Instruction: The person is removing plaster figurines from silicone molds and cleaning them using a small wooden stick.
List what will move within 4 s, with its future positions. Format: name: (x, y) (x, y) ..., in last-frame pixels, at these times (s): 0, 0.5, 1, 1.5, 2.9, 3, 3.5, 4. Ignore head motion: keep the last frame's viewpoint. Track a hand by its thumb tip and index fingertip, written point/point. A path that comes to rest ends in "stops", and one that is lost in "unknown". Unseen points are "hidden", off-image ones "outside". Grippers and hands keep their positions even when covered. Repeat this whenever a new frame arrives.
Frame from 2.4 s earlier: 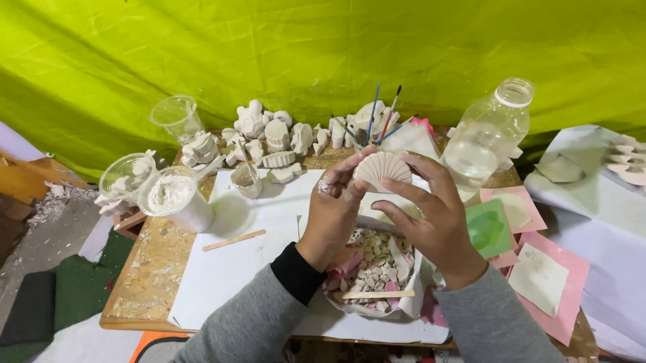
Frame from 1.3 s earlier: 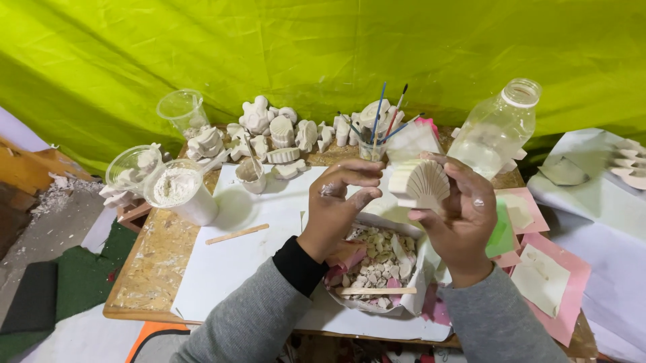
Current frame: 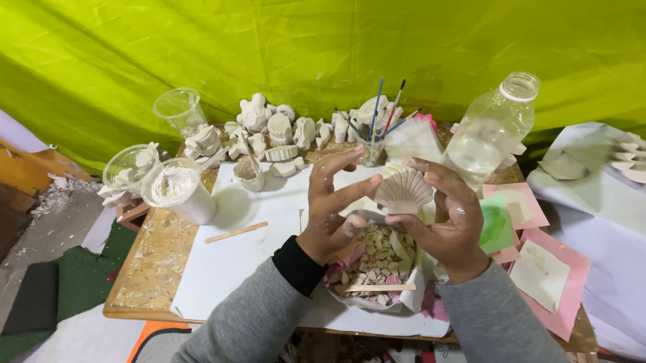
white plaster scallop shell: (404, 192) (407, 189) (395, 203) (381, 214) (379, 215) (379, 211) (381, 200) (379, 204)
left hand: (361, 227)/(380, 179) (346, 179)/(350, 205) (373, 240)/(387, 177) (338, 250)/(390, 183) (326, 201)/(380, 184) (343, 178)/(376, 178) (368, 200)/(356, 154) (382, 210)/(367, 153)
right hand: (387, 220)/(428, 177) (392, 218)/(439, 182) (382, 229)/(429, 190) (377, 237)/(402, 213) (378, 238)/(425, 223) (379, 233)/(428, 220) (376, 226)/(434, 181) (401, 276)/(377, 192)

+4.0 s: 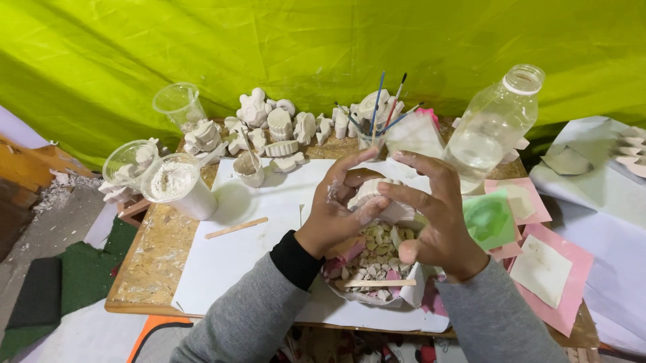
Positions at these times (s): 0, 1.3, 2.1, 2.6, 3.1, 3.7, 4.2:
white plaster scallop shell: (381, 200) (360, 158) (364, 160) (382, 178) (383, 182) (380, 186) (377, 167)
left hand: (384, 206)/(369, 148) (338, 146)/(346, 130) (343, 152)/(348, 132) (365, 165)/(366, 140) (373, 164)/(372, 135) (363, 168)/(372, 144) (367, 165)/(355, 130)
right hand: (403, 272)/(379, 187) (361, 216)/(368, 158) (380, 196)/(385, 186) (377, 206)/(376, 204) (380, 214)/(398, 170) (381, 216)/(402, 145) (405, 176)/(412, 147)

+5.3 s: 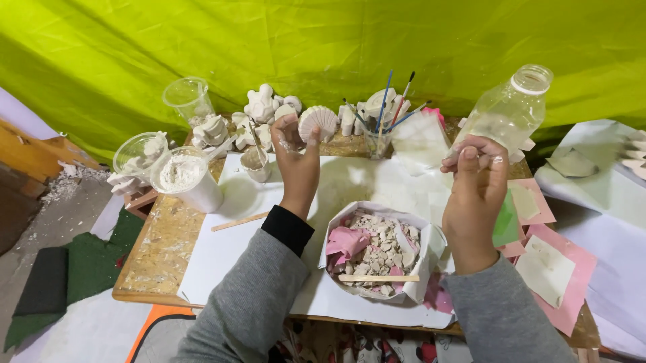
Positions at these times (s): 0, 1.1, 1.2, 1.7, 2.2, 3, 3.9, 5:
white plaster scallop shell: (318, 124) (327, 138) (326, 139) (322, 137) (323, 140) stops
left hand: (315, 129)/(292, 117) (325, 149)/(323, 129) (324, 148)/(321, 126) (317, 150)/(312, 126) (363, 151)/(360, 150) (382, 183)/(385, 175) (377, 181)/(379, 175) (375, 181)/(377, 177)
right hand: (473, 148)/(470, 141) (449, 155)/(453, 150) (445, 154)/(452, 149) (434, 156)/(440, 151) (410, 177)/(408, 171) outside outside outside

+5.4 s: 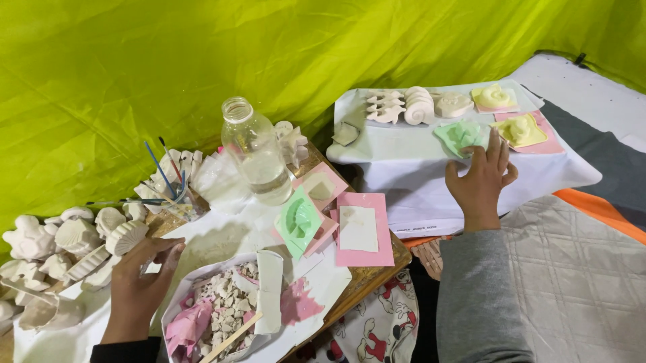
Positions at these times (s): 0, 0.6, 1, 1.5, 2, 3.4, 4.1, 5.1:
yellow spiral shell mold with paper backing: (495, 97) (495, 97) (495, 97) (495, 97) (495, 97) (495, 97) (489, 96) (531, 53)
yellow conch mold on pink paper: (521, 130) (521, 130) (521, 130) (520, 128) (517, 128) (507, 135) stops
left hand: (182, 250)/(182, 243) (183, 253)/(183, 244) (185, 253)/(187, 246) (182, 251)/(184, 244) (181, 249)/(184, 243) (180, 246)/(182, 244) (190, 242)/(192, 244) (187, 234)/(187, 234)
right hand: (453, 167)/(461, 156) (467, 163)/(471, 148) (509, 168)/(516, 144) (512, 156)/(515, 141) (509, 157)/(511, 141) (518, 117)/(547, 102) (477, 105)/(507, 99) (540, 61)/(519, 42)

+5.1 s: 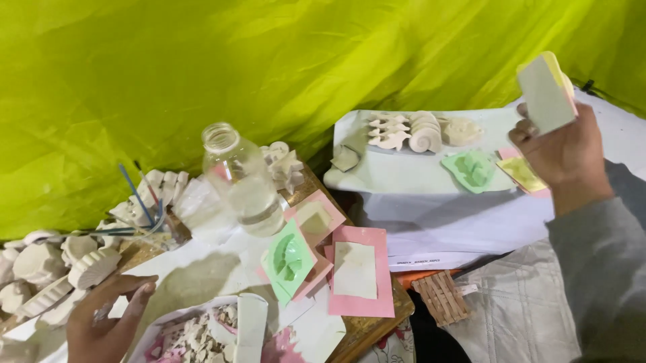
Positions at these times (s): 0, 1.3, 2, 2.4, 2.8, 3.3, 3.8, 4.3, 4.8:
yellow spiral shell mold with paper backing: (548, 93) (175, 301) (167, 307) (173, 308) (179, 303) (166, 312) (159, 326) (180, 316) (183, 321)
left hand: (149, 287)/(150, 286) (124, 314)/(115, 333) (124, 318)/(128, 324) (121, 316)/(122, 325) (115, 315)/(115, 326) (102, 324)/(102, 337) (91, 329)/(100, 340) (133, 323)/(138, 305) (132, 311)/(132, 320)
right hand: (558, 102)/(533, 79) (188, 335)/(219, 253) (179, 337)/(182, 334) (195, 323)/(197, 322) (211, 309)/(216, 302) (214, 305)/(214, 289) (194, 319)/(201, 304) (203, 312)/(205, 293) (205, 312)/(213, 275)

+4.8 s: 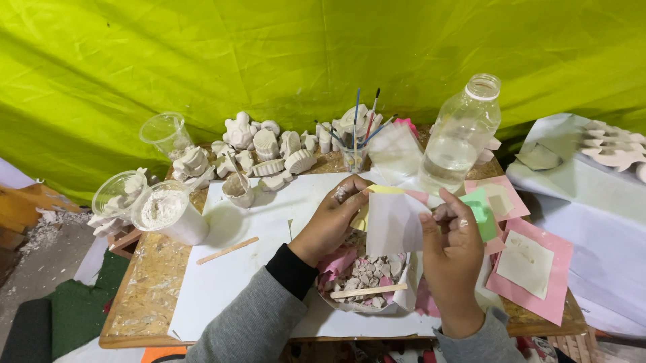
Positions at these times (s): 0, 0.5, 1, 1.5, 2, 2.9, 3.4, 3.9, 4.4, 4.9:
yellow spiral shell mold with paper backing: (393, 218) (383, 214) (385, 220) (397, 228) (627, 194) (607, 193) (610, 189) stops
left hand: (367, 191)/(367, 197) (361, 184)/(364, 192) (362, 187)/(365, 194) (400, 228)/(395, 201) (341, 175)/(363, 178) (324, 167)/(344, 174) (326, 164)/(344, 173) (320, 162)/(340, 174) (318, 161)/(340, 175) (332, 169)/(349, 183)
right hand: (425, 217)/(442, 192) (410, 227)/(406, 220) (397, 227)/(409, 203) (430, 215)/(418, 202) outside (610, 223)/(621, 176) (631, 209)/(641, 196) outside (613, 232)/outside outside

